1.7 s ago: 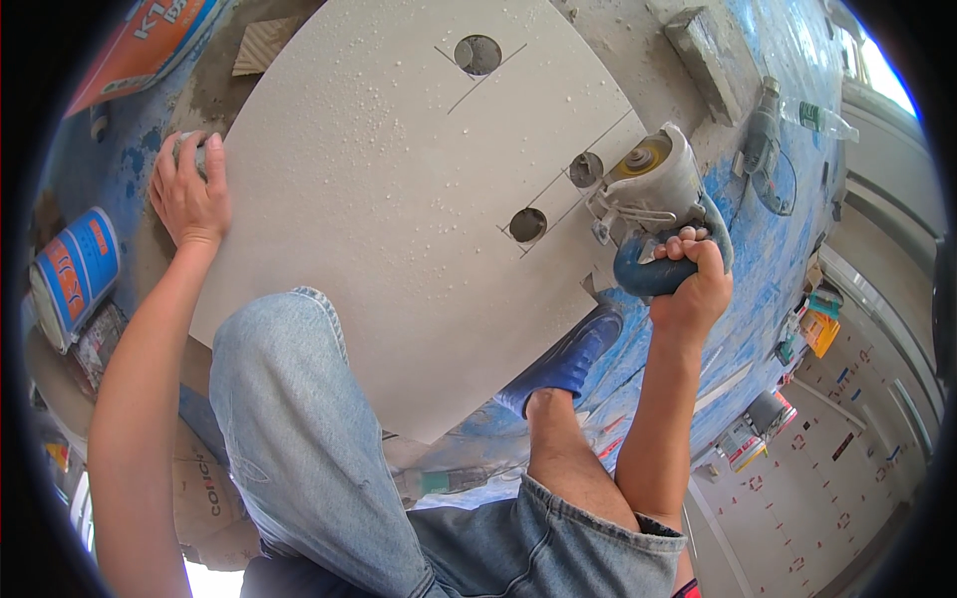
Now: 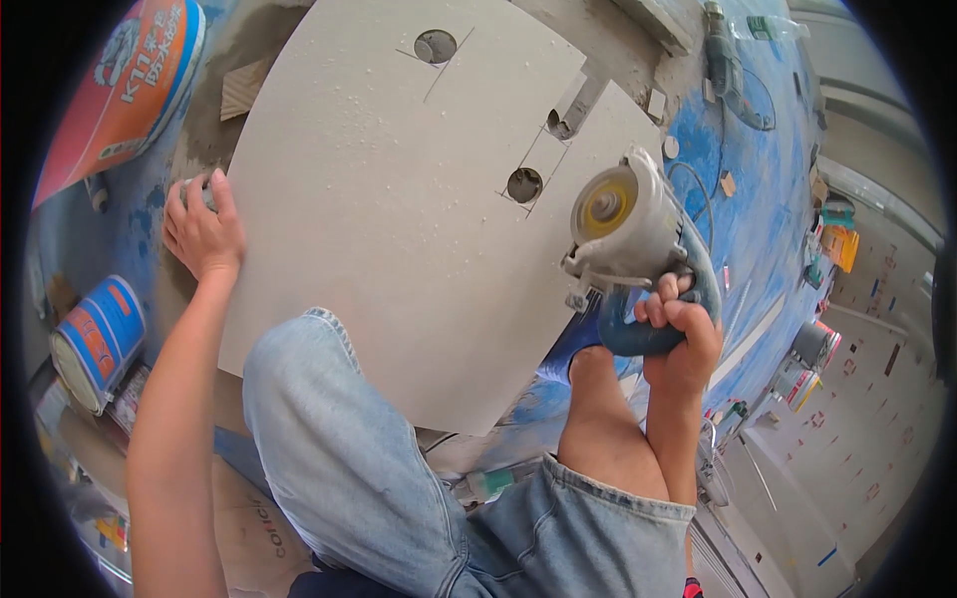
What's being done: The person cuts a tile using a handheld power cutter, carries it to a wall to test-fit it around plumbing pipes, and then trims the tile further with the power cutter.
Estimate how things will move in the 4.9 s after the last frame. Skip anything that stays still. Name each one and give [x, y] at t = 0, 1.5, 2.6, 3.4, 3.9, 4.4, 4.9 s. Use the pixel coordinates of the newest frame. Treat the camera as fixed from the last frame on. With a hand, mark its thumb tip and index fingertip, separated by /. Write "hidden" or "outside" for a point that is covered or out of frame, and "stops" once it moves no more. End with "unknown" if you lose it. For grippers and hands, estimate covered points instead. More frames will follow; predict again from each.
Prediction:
handheld power cutter with blue handle: [640, 251] [612, 212] [608, 212] [610, 205] [610, 202] [608, 205] [604, 209]
right hand: [679, 307]/[684, 284] [656, 259]/[662, 237] [653, 254]/[660, 237] [653, 244]/[660, 231] [655, 239]/[661, 226] [653, 242]/[659, 229] [648, 247]/[656, 233]

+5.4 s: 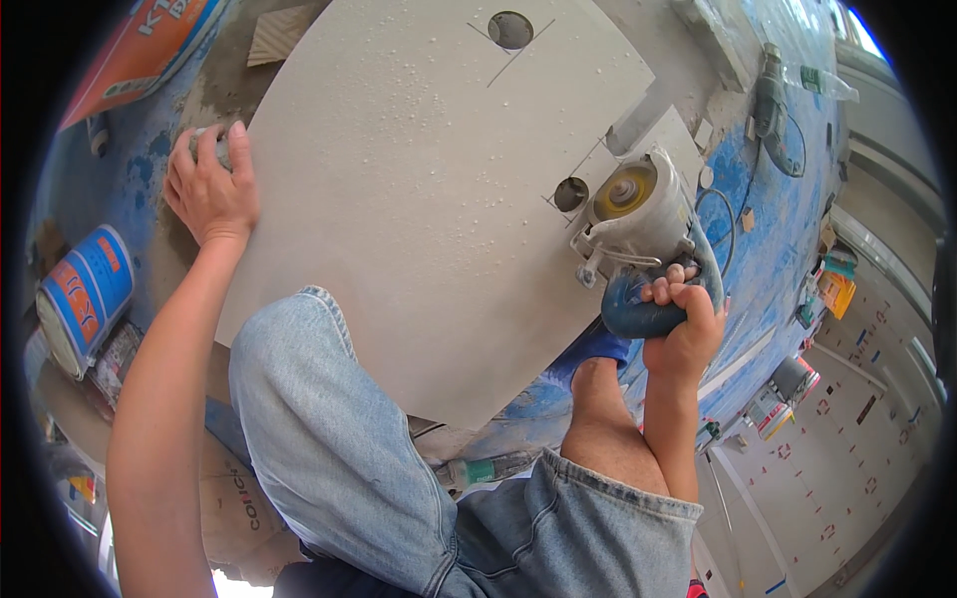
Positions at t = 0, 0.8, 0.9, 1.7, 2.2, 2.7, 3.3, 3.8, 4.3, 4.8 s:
large light grey tile with cutouts: [441, 194] [443, 196] [443, 195] [443, 194] [442, 194] [440, 193] [451, 179] [450, 179] [449, 180] [438, 175]
handheld power cutter with blue handle: [644, 239] [638, 246] [639, 245] [647, 235] [647, 232] [651, 226] [752, 275] [741, 280] [721, 253] [728, 272]
right hand: [680, 287]/[689, 274] [674, 294]/[683, 282] [675, 293]/[684, 281] [683, 282]/[691, 268] [684, 276]/[691, 263] [686, 268]/[694, 255] [787, 340]/[788, 314] [781, 337]/[779, 309] [770, 275]/[764, 267] [742, 305]/[737, 298]

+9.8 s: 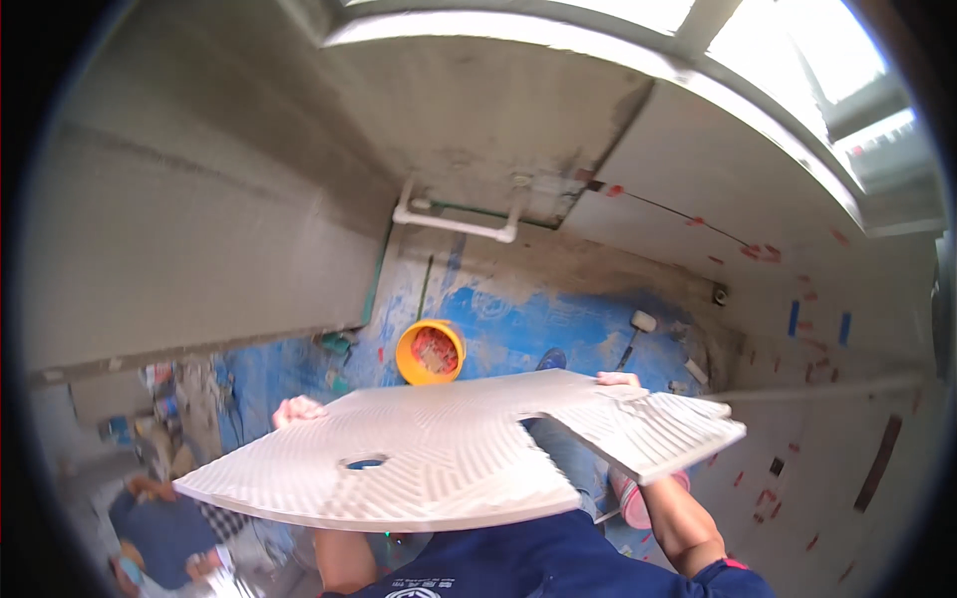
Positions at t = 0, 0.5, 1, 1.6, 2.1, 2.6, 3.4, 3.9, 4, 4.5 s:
large light grey tile with cutouts: [464, 446] [510, 353] [487, 282] [537, 243] [526, 238] [475, 287] [471, 303] [477, 301] [482, 297] [487, 278]
left hand: [279, 398]/[296, 419] [390, 315]/[405, 326] [411, 281]/[419, 278] [420, 257]/[422, 248] [408, 269]/[411, 258] [382, 323]/[387, 313] [386, 318]/[396, 310] [397, 301]/[406, 297] [401, 293]/[410, 289] [410, 264]/[418, 262]
right hand: [602, 398]/[605, 387] [623, 330]/[628, 324] [604, 290]/[606, 285] [610, 268]/[615, 262] [609, 273]/[610, 266] [559, 297]/[560, 292] [543, 307]/[544, 308] [545, 306]/[547, 309] [546, 305]/[549, 306] [553, 296]/[553, 297]

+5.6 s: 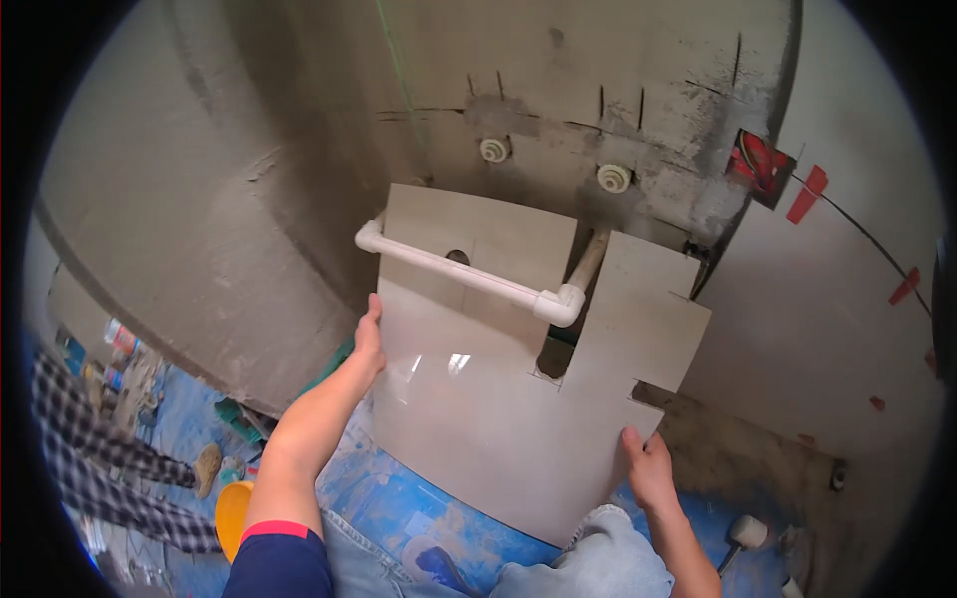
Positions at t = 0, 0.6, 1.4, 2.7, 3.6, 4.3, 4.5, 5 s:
large light grey tile with cutouts: [508, 359] [531, 322] [549, 271] [556, 271] [566, 272] [582, 267] [591, 268] [570, 269]
left hand: [374, 294]/[401, 302] [389, 264]/[410, 265] [390, 226]/[403, 214] [385, 218]/[404, 202] [389, 222]/[407, 204] [413, 232]/[426, 218] [407, 232]/[423, 219] [408, 213]/[424, 211]
right hand: [629, 429]/[629, 424] [661, 377]/[661, 374] [672, 324]/[681, 327] [689, 314]/[702, 318] [689, 323]/[700, 321] [691, 324]/[706, 324] [678, 318]/[706, 317] [690, 322]/[691, 317]

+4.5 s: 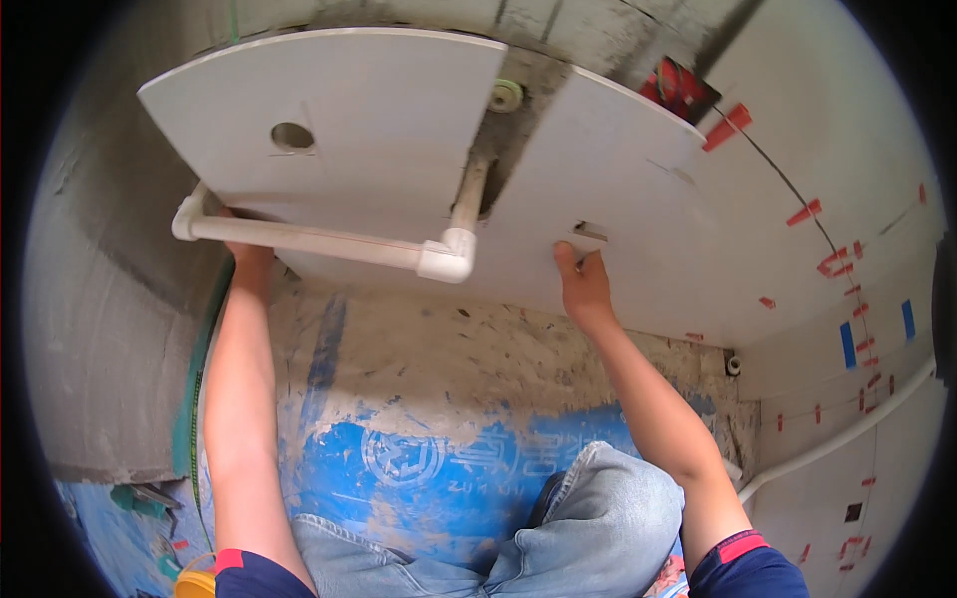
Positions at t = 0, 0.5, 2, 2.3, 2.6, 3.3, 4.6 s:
large light grey tile with cutouts: [426, 202] [402, 207] [390, 217] [406, 205] [417, 210] [402, 205] [419, 212]
left hand: [200, 209]/[216, 188] [198, 183]/[217, 176] [194, 208]/[210, 202] [213, 202]/[227, 199] [218, 202]/[234, 204] [225, 199]/[235, 193] [218, 188]/[208, 149]
right hand: [542, 243]/[566, 236] [567, 248]/[557, 239] [596, 231]/[582, 234] [593, 231]/[575, 231] [602, 231]/[572, 235] [571, 228]/[567, 227] [605, 227]/[605, 224]

